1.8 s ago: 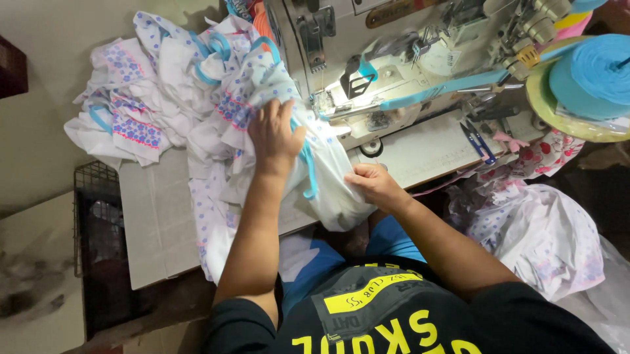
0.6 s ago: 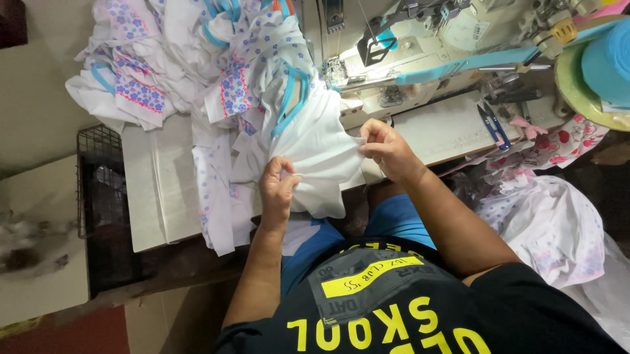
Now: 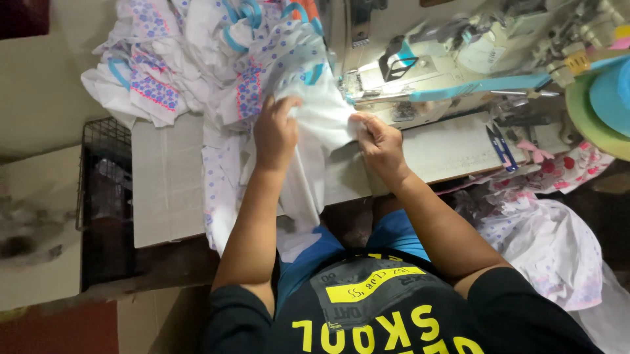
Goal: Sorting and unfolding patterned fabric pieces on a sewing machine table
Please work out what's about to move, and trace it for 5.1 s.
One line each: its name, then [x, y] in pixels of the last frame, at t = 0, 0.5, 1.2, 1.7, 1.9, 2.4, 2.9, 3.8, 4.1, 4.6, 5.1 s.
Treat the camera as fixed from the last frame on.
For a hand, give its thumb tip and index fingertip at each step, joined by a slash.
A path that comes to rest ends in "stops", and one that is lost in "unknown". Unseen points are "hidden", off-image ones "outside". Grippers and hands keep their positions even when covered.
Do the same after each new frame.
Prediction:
white floral garment with blue trim: [307, 118] [300, 108] [286, 82] [285, 93] stops
white dotted fabric panel: [222, 187] [222, 187] [191, 191] [202, 192] [221, 187] [219, 216] [226, 180] [227, 191] [225, 196] [221, 193] [223, 202]
left hand: [285, 120]/[300, 104] [260, 135]/[262, 107] [164, 182]/[162, 175] [194, 190]/[190, 186] [209, 196]/[210, 183] [167, 200]/[171, 185] [203, 201]/[207, 190] [196, 188]/[195, 189] [204, 227]/[209, 224] [249, 219]/[253, 214] [260, 221]/[265, 221]
right hand: [362, 132]/[354, 118] [325, 168]/[313, 151] [245, 152]/[234, 118] [281, 178]/[270, 161] [257, 193]/[257, 180] [254, 192]/[248, 171] [327, 213]/[317, 189] [326, 197]/[331, 198] [328, 219]/[329, 217] [327, 221]/[327, 220] [321, 215]/[323, 215]

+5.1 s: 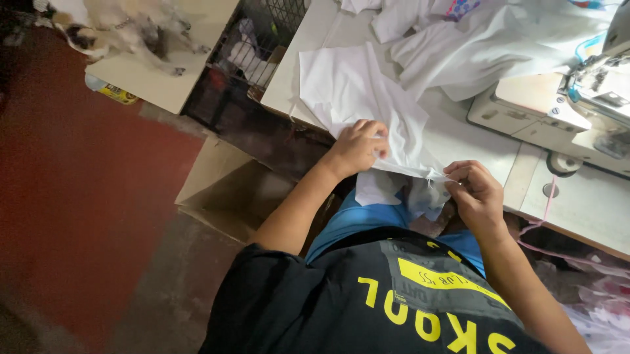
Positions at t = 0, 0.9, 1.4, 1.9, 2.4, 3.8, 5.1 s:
white dotted fabric panel: [364, 108] [444, 89] [472, 76] [494, 83] [523, 79] [507, 94] [553, 2]
left hand: [372, 149]/[377, 151] [537, 82]/[557, 64] [557, 114]/[574, 96] [470, 118]/[480, 112] [525, 50]/[529, 24] [491, 112]/[506, 93] [528, 11]/[566, 2]
right hand: [446, 179]/[448, 181] [492, 178]/[486, 169] [525, 184]/[515, 188] [529, 170]/[523, 178] [531, 145]/[527, 154] [537, 149]/[524, 156] [550, 123]/[557, 104]

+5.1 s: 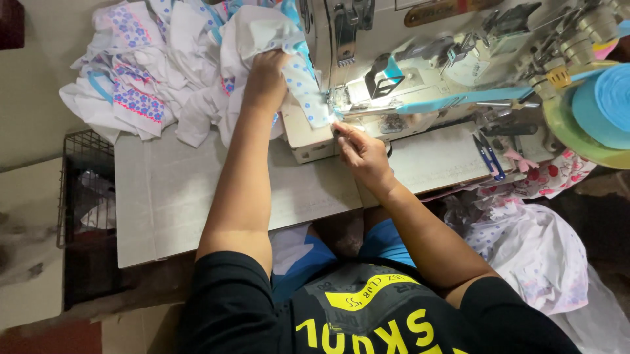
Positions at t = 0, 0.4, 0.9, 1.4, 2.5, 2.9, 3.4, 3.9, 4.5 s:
white floral garment with blue trim: hidden [266, 151] [267, 184] [264, 200] [311, 182] [301, 151] [308, 154] [318, 159] [311, 163]
white dotted fabric panel: [281, 64] [325, 183] [363, 174] [278, 154] hidden hidden hidden hidden hidden
left hand: [276, 72]/[294, 54] [292, 187]/[294, 186] [310, 237]/[305, 227] [256, 220]/[256, 194] [340, 127]/[328, 102] [340, 175]/[345, 161] [347, 178]/[349, 151] [313, 111]/[312, 87] [319, 197]/[310, 192]
right hand: [343, 140]/[337, 125] [353, 167]/[339, 156] [380, 191]/[390, 191] [298, 201]/[301, 187] [376, 165]/[373, 168] [370, 162]/[370, 168] [367, 161]/[369, 169] [356, 167]/[355, 172] [348, 164]/[352, 159]

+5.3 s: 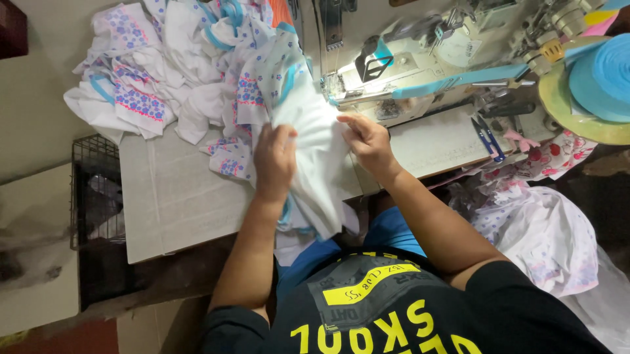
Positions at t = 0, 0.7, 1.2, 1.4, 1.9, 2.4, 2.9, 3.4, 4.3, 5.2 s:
white floral garment with blue trim: [300, 138] [291, 148] [269, 120] [259, 108] [234, 75] stops
small white scrap cloth: [290, 246] [290, 246] [290, 246] [291, 234] [254, 190] [325, 181] [427, 177] [432, 193] [413, 188] [324, 100]
left hand: [291, 139]/[293, 135] [270, 160]/[273, 144] [268, 225]/[271, 215] [294, 251]/[291, 242] [222, 229]/[222, 212] [282, 192]/[282, 179] [367, 172]/[366, 159] [401, 176]/[407, 165] [389, 210]/[397, 190] [272, 53]/[284, 36]
right hand: [346, 132]/[340, 122] [369, 172]/[360, 160] [332, 232]/[334, 232] [316, 234]/[313, 230] [297, 219]/[285, 202] [369, 177]/[368, 172] [452, 169]/[446, 137] [433, 194]/[426, 175] [428, 165]/[428, 155] [428, 171]/[414, 170]

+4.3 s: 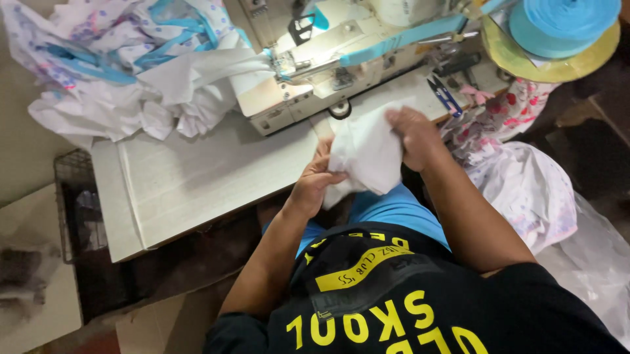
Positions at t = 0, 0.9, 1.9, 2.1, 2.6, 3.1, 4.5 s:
small white scrap cloth: [366, 152] [275, 81] [274, 75] [278, 76] [279, 79] [334, 146] [282, 88]
left hand: [346, 177]/[351, 157] [219, 41]/[229, 23] [266, 78]/[263, 59] [263, 76]/[265, 62] [265, 79]/[278, 68] [326, 149]/[336, 131] [265, 87]/[268, 64]
right hand: [385, 132]/[385, 123] [388, 139]/[377, 140] [384, 139]/[372, 141] [382, 140]/[370, 142] [382, 139]/[371, 141] [392, 142]/[381, 144] [360, 139]/[353, 132]

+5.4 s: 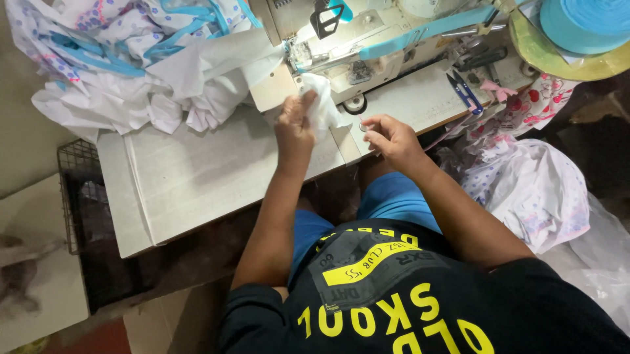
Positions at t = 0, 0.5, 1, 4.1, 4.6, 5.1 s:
small white scrap cloth: [321, 103] [304, 82] [311, 97] [316, 144] [298, 154] [301, 151]
left hand: [303, 116]/[316, 91] [284, 85]/[281, 52] [292, 99]/[301, 79] [301, 154]/[302, 124] [282, 157]/[277, 128] [284, 153]/[283, 125]
right hand: [366, 135]/[361, 123] [338, 130]/[341, 100] [452, 97]/[444, 102] unknown

